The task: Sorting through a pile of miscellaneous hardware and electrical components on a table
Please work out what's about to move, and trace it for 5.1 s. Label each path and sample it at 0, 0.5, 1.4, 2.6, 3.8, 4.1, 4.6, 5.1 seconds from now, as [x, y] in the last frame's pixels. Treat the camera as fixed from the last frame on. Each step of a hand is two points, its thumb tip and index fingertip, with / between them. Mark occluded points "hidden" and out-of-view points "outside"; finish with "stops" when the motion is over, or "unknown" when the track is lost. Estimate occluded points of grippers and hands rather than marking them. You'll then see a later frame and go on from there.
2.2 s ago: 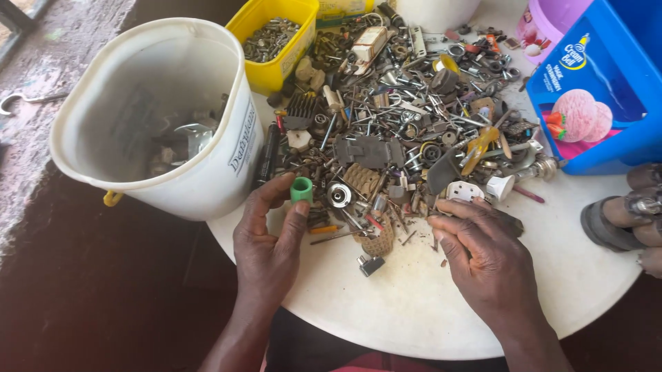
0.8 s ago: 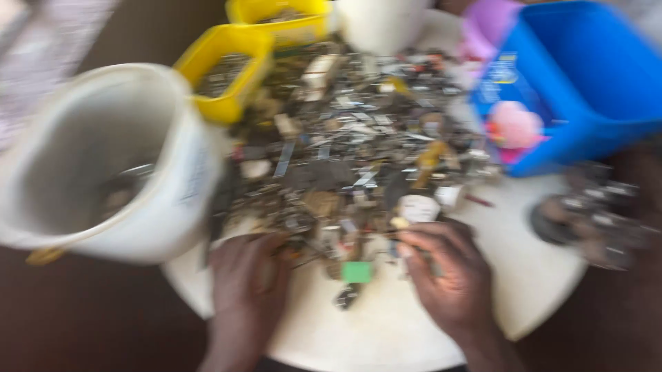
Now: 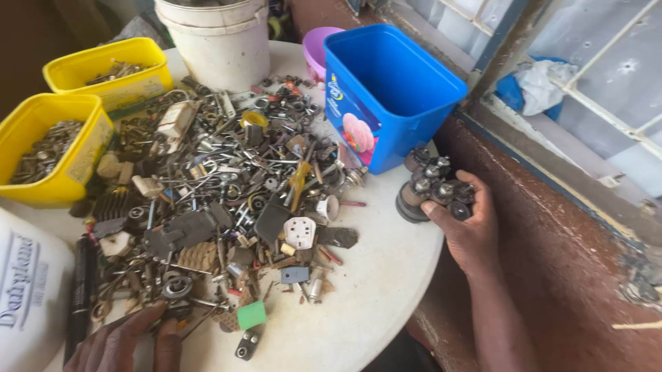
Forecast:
dark metal multi-cylinder assembly: [434, 189] [455, 201] [414, 195] [206, 89] outside stops
left hand: [166, 317]/[157, 305] [178, 326]/[168, 307] [166, 324]/[161, 308] [139, 353]/[128, 293] [104, 283]/[85, 246] [210, 266]/[184, 240] [214, 197]/[215, 175] [215, 200]/[208, 172]
right hand: [427, 206]/[455, 174] [462, 210]/[480, 186] [398, 247]/[422, 157] [180, 163]/[151, 53] [119, 125]/[120, 106] [239, 232]/[226, 179] [238, 185]/[238, 178] [236, 193]/[225, 170]

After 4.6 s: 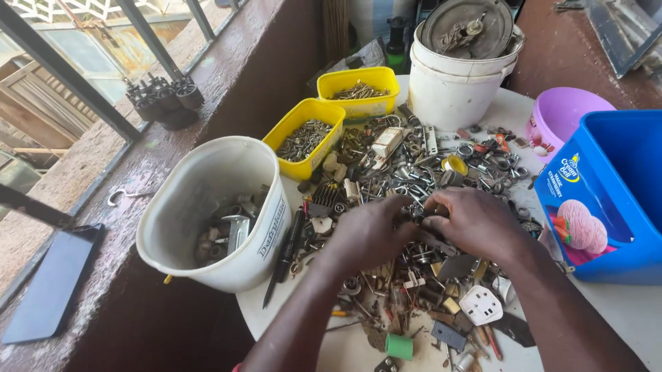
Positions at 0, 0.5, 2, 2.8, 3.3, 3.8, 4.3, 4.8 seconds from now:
blue ice cream tub: [608, 196] [608, 196] [608, 196] [608, 196] [608, 196] outside outside outside
short brass rod: hidden hidden [408, 189] [424, 195] [411, 181] [409, 184] [409, 184] [418, 186]
left hand: [409, 226]/[413, 205] [404, 226]/[407, 200] [385, 171]/[390, 162] [419, 205]/[420, 187] [403, 191]/[403, 184] [400, 192]/[400, 183] [400, 192]/[399, 184] [405, 194]/[414, 190]
right hand: [426, 220]/[427, 213] [422, 227]/[420, 202] [423, 201]/[418, 184] [441, 189]/[430, 180] [599, 203]/[633, 173] [602, 291]/[619, 276] [617, 312]/[623, 279] [625, 227]/[648, 207]

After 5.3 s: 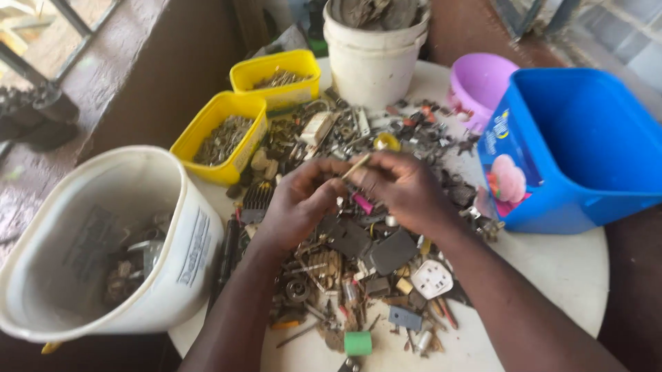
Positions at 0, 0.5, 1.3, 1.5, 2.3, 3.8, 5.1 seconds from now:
short brass rod: [356, 166] [426, 129] [399, 176] [413, 143] [582, 86] hidden hidden
long rusty metal rod: hidden hidden [358, 197] [375, 179] [600, 153] hidden hidden
small pink-handled tool: [362, 203] [362, 203] [362, 203] [362, 203] [362, 203] [408, 168] [414, 151]
left hand: [341, 182]/[348, 170] [324, 179]/[331, 175] [343, 188]/[346, 169] [353, 201]/[360, 194] [313, 182]/[330, 163] [284, 167]/[299, 153] [329, 171]/[339, 166]
right hand: [357, 172]/[350, 172] [417, 143]/[409, 138] [374, 185]/[377, 185] [396, 164]/[393, 167] [580, 108]/[569, 86] [401, 170]/[389, 160] [420, 142]/[396, 129]

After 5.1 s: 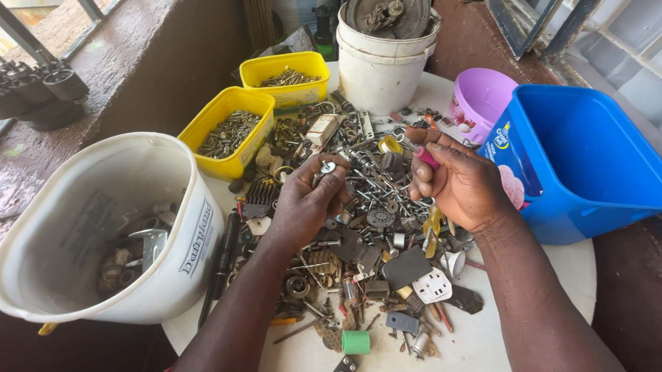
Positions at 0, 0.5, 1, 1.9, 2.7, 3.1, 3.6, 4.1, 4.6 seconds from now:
flat grey plastic plate: [350, 247] [350, 247] [350, 247] [350, 247] [350, 247] [350, 247] [350, 247] [350, 247] [371, 197]
small pink-handled tool: [424, 156] [604, 146] hidden hidden hidden hidden hidden hidden hidden
silver bolt with wide head: [328, 167] [295, 155] [284, 152] [299, 149] hidden hidden hidden hidden hidden
left hand: [341, 171]/[350, 166] [308, 156]/[316, 150] [294, 151]/[302, 142] [284, 164]/[296, 147] [289, 212]/[305, 197] [305, 214]/[310, 205] [306, 194]/[303, 192] [313, 206]/[319, 195] [305, 189]/[314, 182]
right hand: [430, 147]/[407, 133] [578, 138]/[583, 139] [327, 210]/[323, 218] [354, 212]/[349, 217] [349, 221]/[347, 212] [350, 224]/[347, 213] [353, 217]/[347, 209] [340, 273]/[331, 230] [376, 192]/[371, 189]

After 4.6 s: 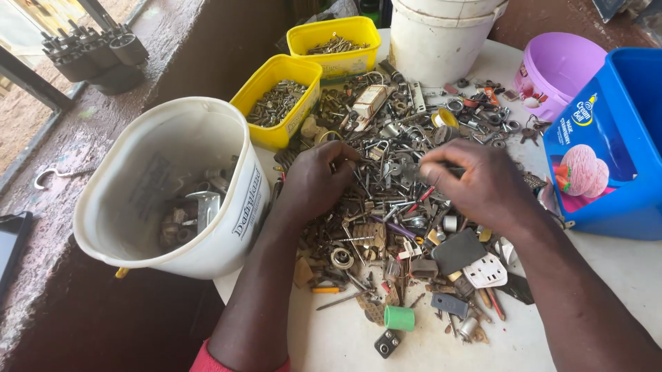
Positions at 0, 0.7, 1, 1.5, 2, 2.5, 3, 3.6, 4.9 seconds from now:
flat grey plastic plate: [422, 170] [430, 168] [423, 183] [430, 191] [437, 221] stops
thin yellow stick: hidden hidden hidden hidden hidden hidden hidden [476, 171] [433, 159]
left hand: [349, 161]/[359, 154] [363, 160]/[370, 154] [374, 180]/[384, 166] [342, 160]/[357, 136] [390, 194]/[388, 183] [383, 179]/[388, 172] [464, 221]/[448, 195] [435, 186]/[423, 178] [421, 163]/[429, 155]
right hand: [426, 166]/[420, 163] [437, 167]/[430, 153] [419, 194]/[415, 172] [426, 206]/[411, 189] [474, 169]/[459, 148] [478, 173]/[460, 158] [498, 153]/[468, 143] [494, 184]/[486, 152] [464, 170]/[447, 163]

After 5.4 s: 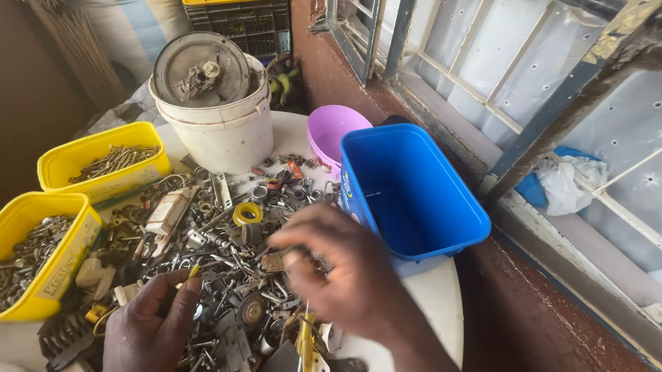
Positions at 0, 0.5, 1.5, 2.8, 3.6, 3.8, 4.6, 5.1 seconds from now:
flat grey plastic plate: [234, 341] [234, 341] [234, 341] [234, 341] [235, 364] [233, 348] [244, 274] [244, 274]
thin yellow stick: [193, 272] [175, 264] [183, 283] [188, 279] hidden hidden hidden hidden
left hand: [197, 284]/[194, 284] [179, 277]/[179, 288] [169, 290]/[170, 282] [173, 310]/[186, 304] [175, 306]/[179, 287] [170, 304]/[172, 287] [188, 310]/[171, 317] [221, 361]/[228, 344]
right hand: [293, 255]/[274, 245] [395, 200]/[391, 181] [247, 287]/[245, 276] [267, 269]/[254, 272] [234, 327]/[248, 319] [227, 339]/[247, 329] [252, 342]/[253, 320] [250, 325]/[249, 322]

